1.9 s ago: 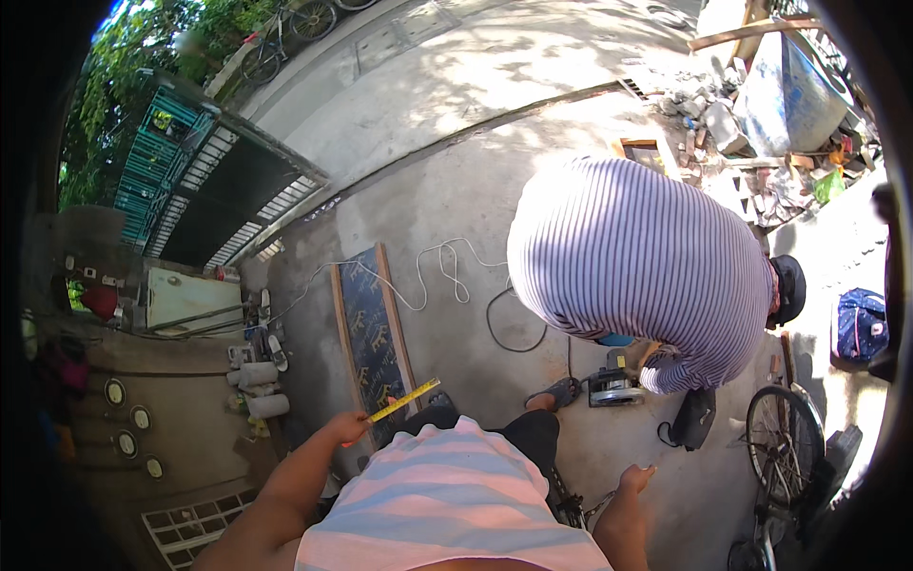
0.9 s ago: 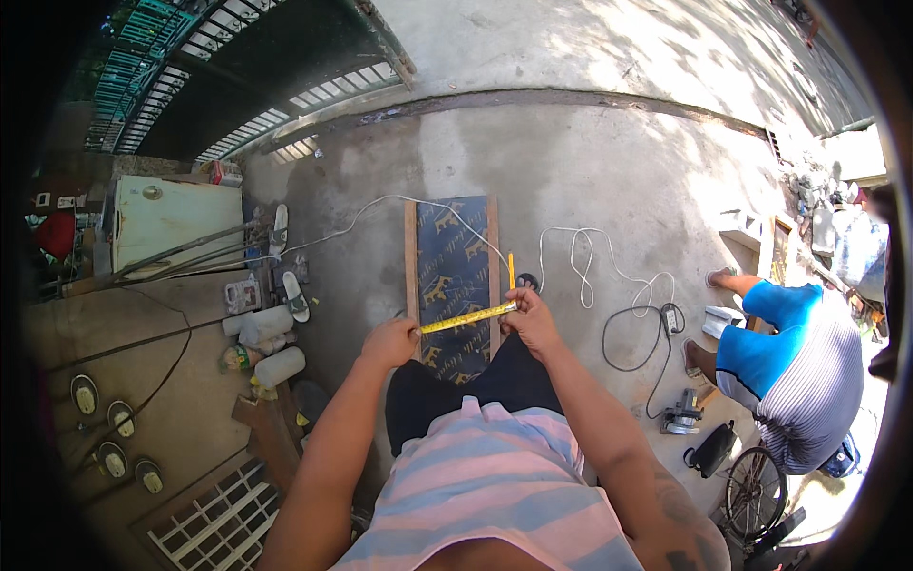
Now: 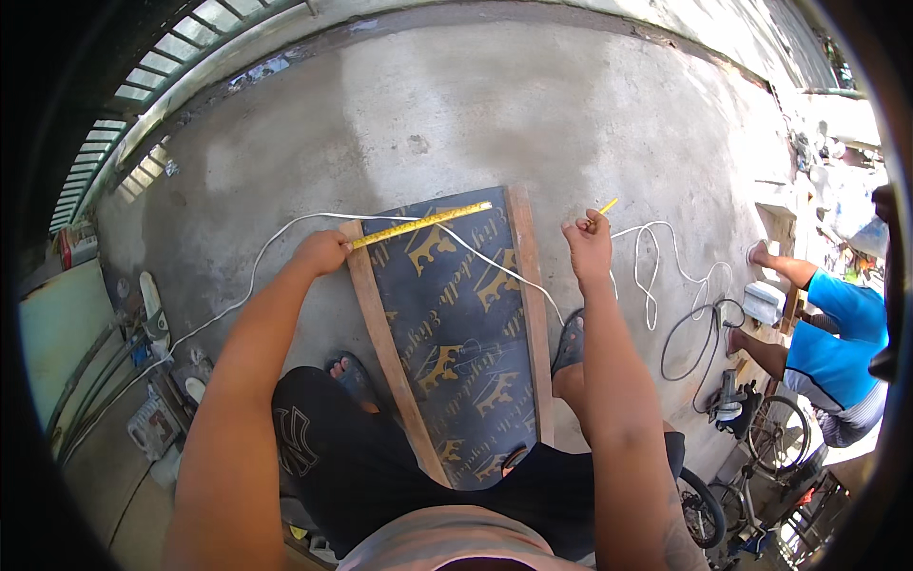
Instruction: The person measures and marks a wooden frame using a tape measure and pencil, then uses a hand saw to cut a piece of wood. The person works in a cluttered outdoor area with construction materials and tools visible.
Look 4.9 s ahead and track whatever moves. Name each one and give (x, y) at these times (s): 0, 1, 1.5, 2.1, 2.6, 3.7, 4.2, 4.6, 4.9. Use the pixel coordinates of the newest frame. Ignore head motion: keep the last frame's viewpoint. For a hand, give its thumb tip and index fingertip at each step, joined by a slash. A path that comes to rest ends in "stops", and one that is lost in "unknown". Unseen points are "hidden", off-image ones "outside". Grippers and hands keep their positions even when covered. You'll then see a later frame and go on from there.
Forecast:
yellow tape measure: (414, 226) (393, 225) (404, 201) (408, 213) stops
yellow pencil: (603, 211) (435, 171) (590, 237) (560, 187) (548, 171) (594, 203) (584, 208) (590, 217) (589, 220)
left hand: (352, 244)/(347, 247) (294, 251)/(289, 251) (307, 240)/(301, 242) (302, 245)/(296, 246) (308, 250)/(303, 252) stops
right hand: (564, 224)/(586, 211) (450, 218)/(436, 199) (541, 251)/(562, 239) (521, 213)/(545, 197) (517, 199)/(537, 190) (560, 236)/(579, 211) (552, 238)/(572, 215) (558, 239)/(578, 221) (558, 243)/(576, 226)

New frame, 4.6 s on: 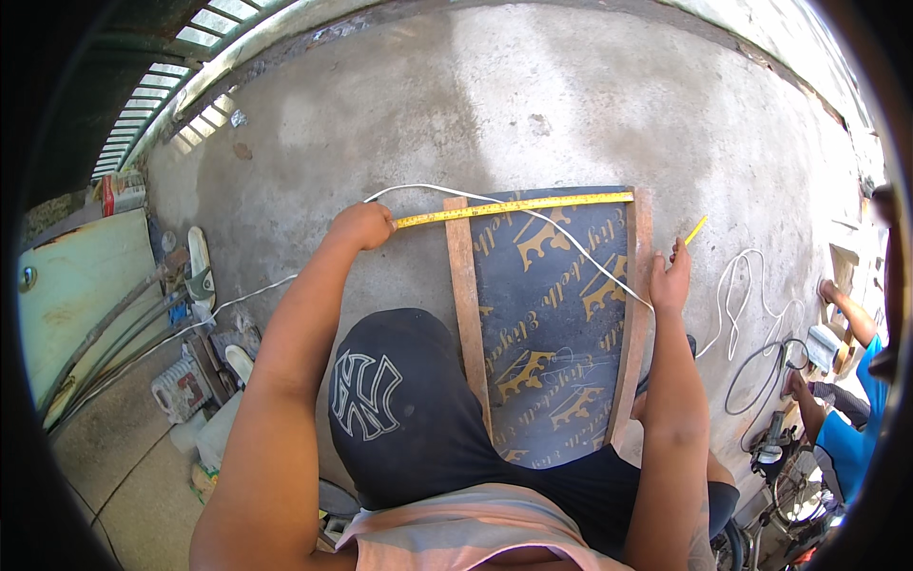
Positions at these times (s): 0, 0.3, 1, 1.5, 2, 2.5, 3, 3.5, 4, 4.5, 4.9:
yellow pencil: (693, 234) (692, 237) (583, 207) (484, 252) (484, 252) (482, 255) (484, 252) stops
right hand: (660, 254)/(680, 237) (659, 257)/(677, 242) (584, 241)/(592, 235) (492, 289)/(489, 276) (493, 288)/(488, 276) (491, 290)/(485, 276) (491, 288)/(487, 274) (491, 287)/(485, 273) stops

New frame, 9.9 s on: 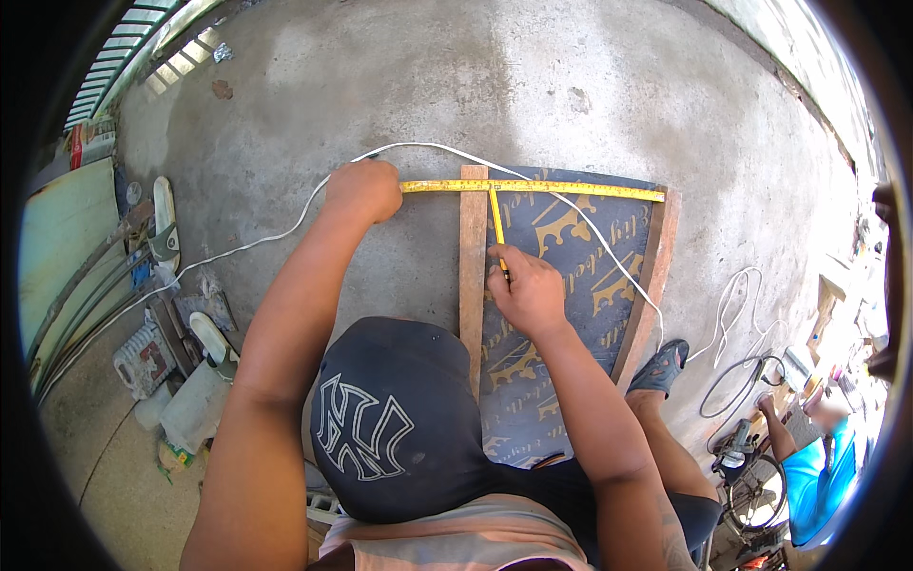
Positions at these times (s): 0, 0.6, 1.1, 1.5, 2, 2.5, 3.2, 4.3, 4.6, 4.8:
yellow tape measure: (521, 186) (520, 185) (520, 184) (521, 185) (521, 185) (519, 185) (514, 90) hidden hidden hidden
left hand: (383, 192)/(380, 189) (391, 190)/(383, 190) (388, 191)/(382, 190) (389, 190)/(382, 191) (388, 190)/(381, 190) (386, 191)/(379, 191) (358, 110)/(343, 117) unknown
right hand: (498, 269)/(496, 254) (499, 269)/(496, 254) (500, 268)/(497, 253) (500, 268)/(497, 253) (500, 269)/(497, 255) (499, 269)/(496, 254) outside (732, 466)/(719, 466) unknown

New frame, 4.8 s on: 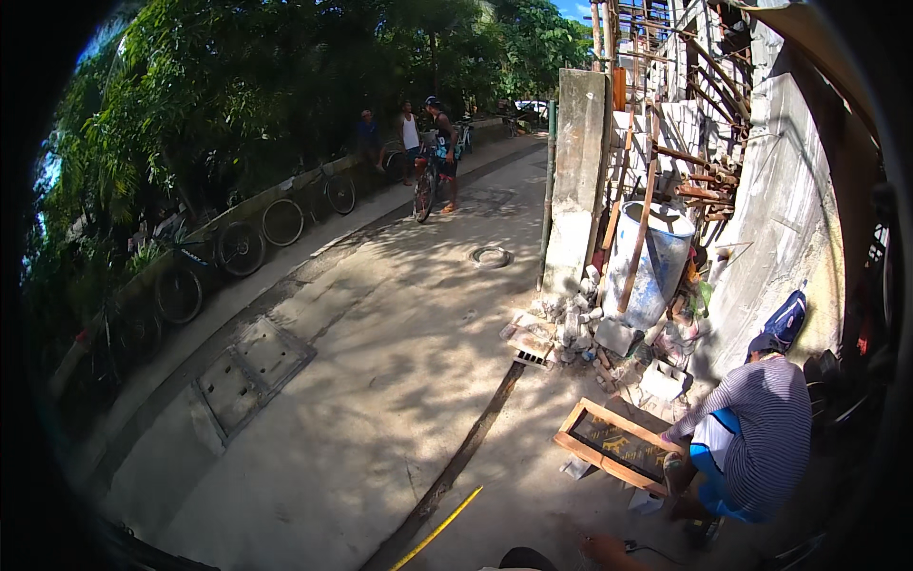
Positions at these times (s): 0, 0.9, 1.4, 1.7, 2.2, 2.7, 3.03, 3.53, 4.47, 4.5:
yellow tape measure: hidden (499, 312) (601, 271) (611, 277) (625, 282) (623, 285) (623, 283) (629, 271) (622, 270) (622, 270)
yellow pencil: hidden (577, 383) (539, 434) (587, 355) (519, 352) (562, 346) (571, 356) (630, 291) (619, 273) (618, 273)
right hand: (582, 547)/(588, 546) (575, 389)/(576, 393) (536, 428)/(535, 435) (583, 352)/(583, 359) (517, 344)/(513, 351) (561, 340)/(558, 346) (571, 349)/(563, 354) (637, 295)/(632, 291) (620, 268)/(623, 269) (620, 269)/(623, 269)

